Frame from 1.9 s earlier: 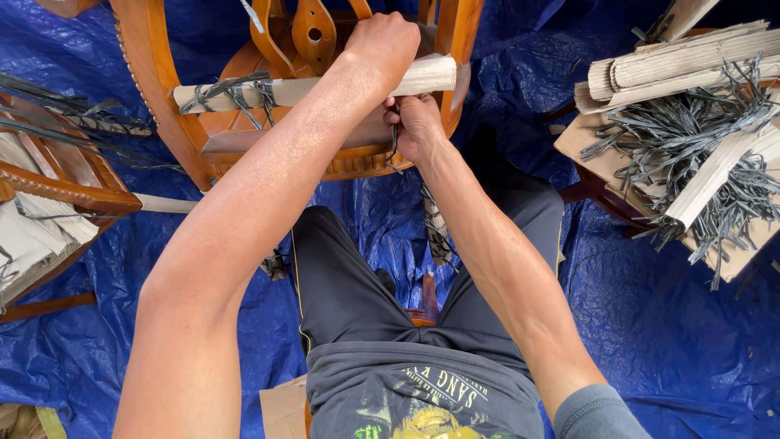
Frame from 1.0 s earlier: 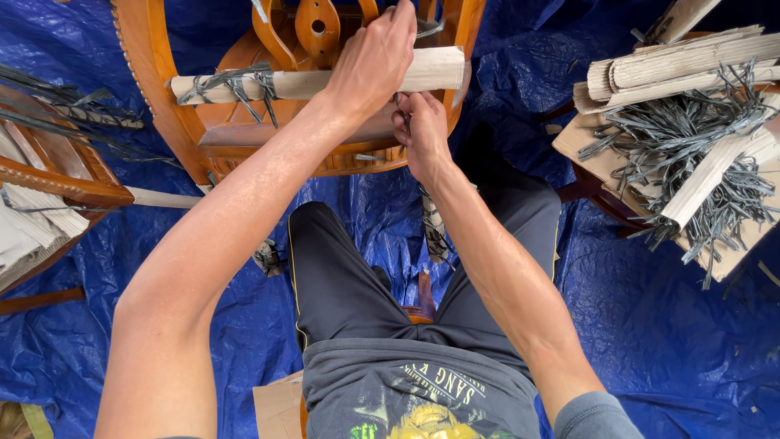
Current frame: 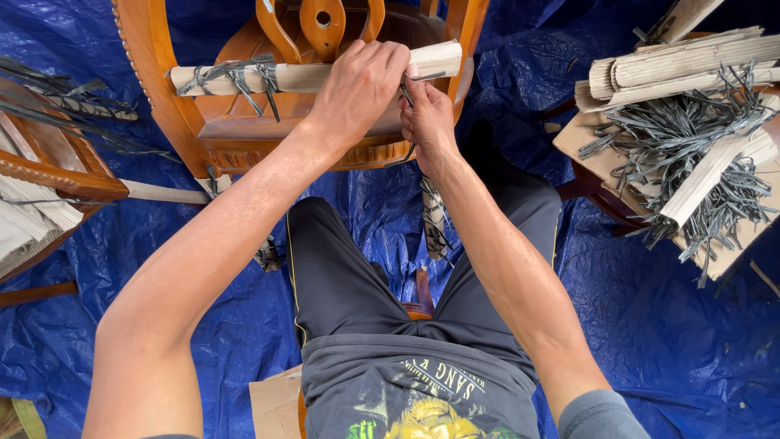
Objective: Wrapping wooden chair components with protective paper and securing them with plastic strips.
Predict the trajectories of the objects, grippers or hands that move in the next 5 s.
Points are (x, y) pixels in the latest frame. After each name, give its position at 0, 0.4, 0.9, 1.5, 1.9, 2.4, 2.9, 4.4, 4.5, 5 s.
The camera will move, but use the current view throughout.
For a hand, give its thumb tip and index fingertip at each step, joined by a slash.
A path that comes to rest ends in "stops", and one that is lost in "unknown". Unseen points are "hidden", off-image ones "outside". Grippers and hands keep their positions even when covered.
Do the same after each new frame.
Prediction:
grey plastic strip: (407, 90) (416, 88) (412, 57) (391, 19) (449, 94) (425, 86) hidden (399, 98) (395, 83) (396, 71)
left hand: (394, 71)/(398, 60) (389, 74)/(396, 63) (398, 80)/(400, 74) (420, 83)/(416, 77) (420, 90)/(417, 75) (394, 88)/(397, 68) (402, 85)/(402, 65) (393, 80)/(391, 67) (389, 81)/(385, 74) (398, 89)/(395, 92)
right hand: (414, 70)/(407, 99) (409, 82)/(404, 94) (414, 33)/(422, 34) (402, 7)/outside (427, 106)/(427, 85) (395, 87)/(396, 79) (395, 70)/(388, 60) (401, 113)/(393, 118) (399, 114)/(390, 121) (398, 122)/(395, 121)

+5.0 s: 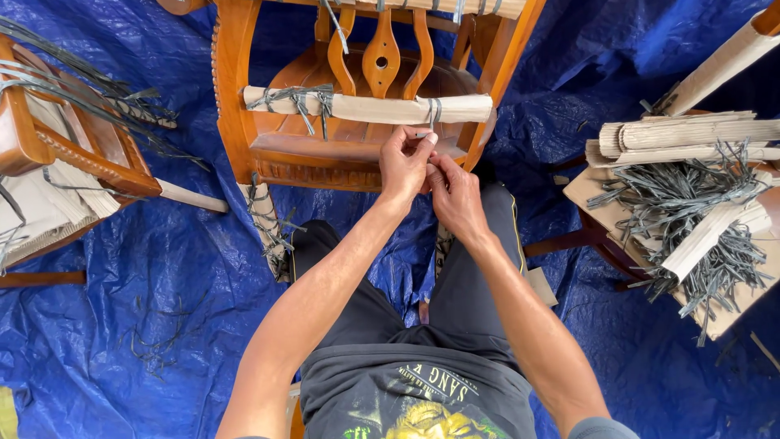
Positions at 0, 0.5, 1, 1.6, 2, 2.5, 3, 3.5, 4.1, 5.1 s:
grey plastic strip: (434, 119) (422, 136) (436, 123) (411, 139) (429, 122) (429, 110) (441, 101) (432, 111) stops
left hand: (432, 135)/(429, 137) (431, 140)/(430, 140) (421, 153)/(420, 145) (406, 149)/(403, 153) (416, 158)/(412, 158) (422, 146)/(418, 149) (439, 92)/(433, 90) (430, 115)/(426, 83) (427, 106)/(424, 105) (431, 142)/(423, 145)
right hand: (432, 163)/(429, 162) (433, 134)/(427, 116) (431, 80)/(439, 76) (427, 79)/(421, 63) (430, 66)/(425, 65) (450, 69)/(453, 75) (433, 108)/(436, 105) (439, 110)/(436, 105) (447, 106)/(441, 98) (429, 131)/(433, 117)

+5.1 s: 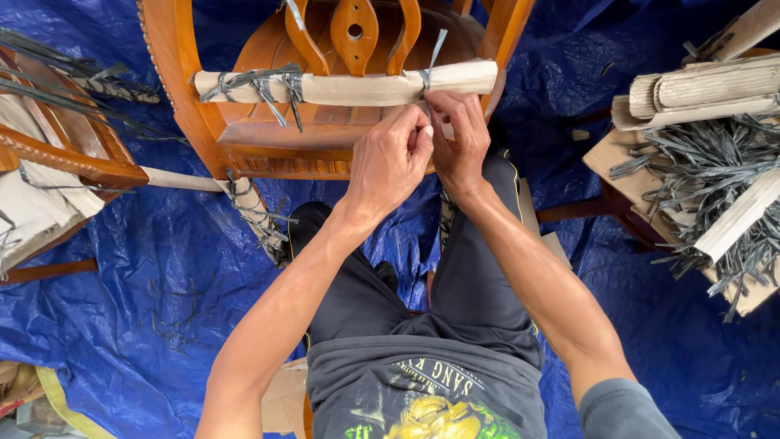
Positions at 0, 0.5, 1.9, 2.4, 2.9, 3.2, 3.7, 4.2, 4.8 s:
grey plastic strip: (427, 83) (435, 76) (439, 84) (430, 80) (430, 87) (431, 87) (431, 93) (407, 88) (407, 88)
left hand: (429, 129)/(420, 132) (434, 80)/(423, 75) (429, 86)/(423, 79) (428, 81)/(421, 74) (423, 92)/(422, 82) (423, 89)/(417, 83) (417, 84)/(414, 72) (398, 175)/(395, 166) (402, 248)/(403, 242)
right hand: (428, 111)/(431, 96) (429, 103)/(434, 100) (442, 86)/(448, 89) (429, 93)/(433, 90) (438, 90)/(437, 96) (436, 94)/(434, 96) (439, 99)/(440, 110) (430, 200)/(432, 204) (420, 234)/(423, 234)

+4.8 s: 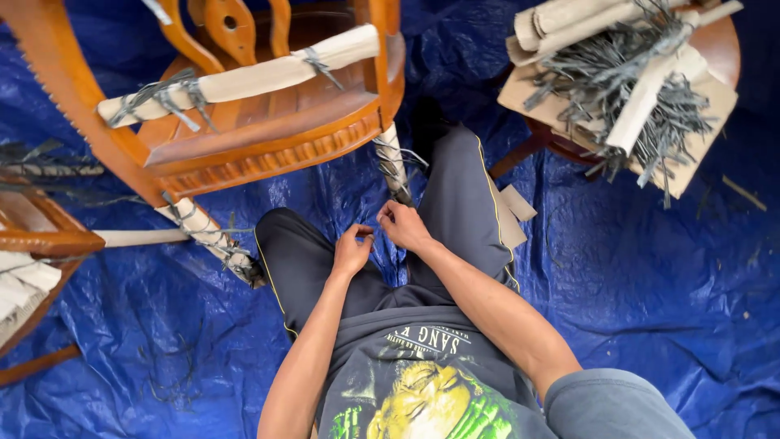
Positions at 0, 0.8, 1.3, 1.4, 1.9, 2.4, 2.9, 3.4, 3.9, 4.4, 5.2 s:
bundle of grey plastic strips: hidden hidden (628, 67) (627, 61) (432, 131) (369, 186) (353, 192) (335, 191) (315, 178) (319, 171) (323, 167)
left hand: (371, 237)/(370, 232) (385, 244)/(386, 240) (388, 244)/(387, 240) (388, 243)/(388, 238) (389, 226)/(390, 223) (333, 243)/(323, 228) (322, 246)/(320, 237) (321, 211)/(324, 204) (303, 194)/(304, 186) (308, 189)/(312, 179) (311, 182)/(319, 176)
right hand: (380, 216)/(383, 216) (488, 142)/(500, 126) (613, 69)/(626, 68) (613, 65)/(625, 63) (441, 143)/(452, 141) (363, 208)/(365, 200) (349, 211)/(352, 207) (342, 214)/(340, 209) (319, 200)/(323, 204) (320, 196)/(324, 201) (323, 190)/(322, 194)

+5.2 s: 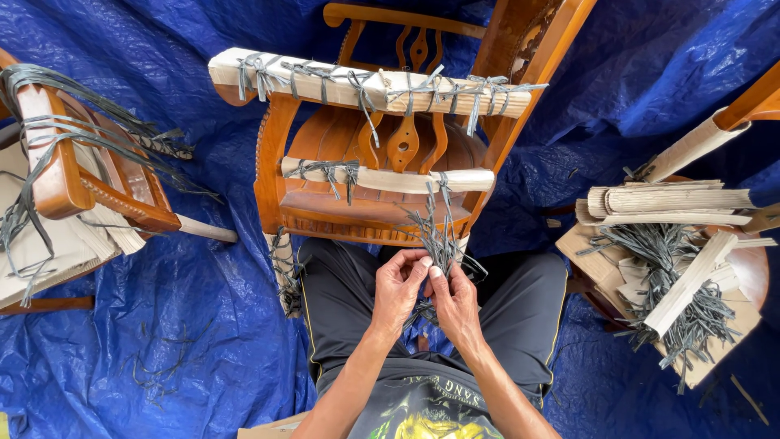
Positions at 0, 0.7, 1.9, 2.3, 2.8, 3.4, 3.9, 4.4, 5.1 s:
bundle of grey plastic strips: (439, 250) (448, 257) (446, 260) (443, 260) (445, 258) (483, 264) (704, 240) (724, 256) (724, 256)
grey plastic strip: hidden hidden hidden (411, 216) (370, 208) (305, 211) (313, 225) (370, 249) (460, 250)
left hand: (427, 260)/(430, 254) (432, 262)/(435, 255) (432, 227)/(430, 228) (413, 214)/(412, 218) (359, 197)/(359, 194) (276, 208)/(280, 203) (296, 222)/(297, 218) (358, 241)/(362, 237) (411, 238)/(408, 226)
right hand: (433, 269)/(426, 269) (443, 267)/(433, 266) (434, 272)/(426, 275) (434, 271)/(426, 277) (437, 274)/(429, 282) (474, 271)/(464, 277) (696, 232)/(684, 233) (550, 253)/(543, 247) (457, 267)/(446, 265)

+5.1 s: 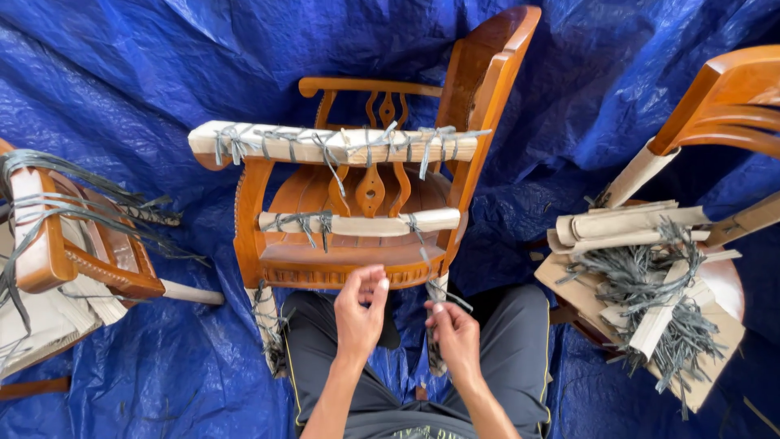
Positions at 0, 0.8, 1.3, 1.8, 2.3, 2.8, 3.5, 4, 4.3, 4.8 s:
grey plastic strip: (436, 290) (421, 258) (428, 266) (421, 263) (423, 242) (421, 253) (417, 250) (421, 237) (428, 208) (431, 214)
left hand: (384, 281)/(380, 270) (417, 219)/(414, 210) (417, 222)/(414, 210) (420, 208)/(414, 192) (427, 203)/(427, 196) (428, 202)/(425, 194) (430, 205)/(424, 200) (424, 187)/(427, 166) (427, 191)/(426, 161) (446, 190)/(442, 189)
right hand: (435, 306)/(425, 306) (426, 247)/(416, 251) (430, 224)/(429, 224) (430, 207)/(420, 218) (425, 215)/(420, 218) (423, 213)/(422, 215) (420, 211)/(422, 211) (417, 216)/(419, 219) (422, 221)/(418, 224) (435, 220)/(431, 216)

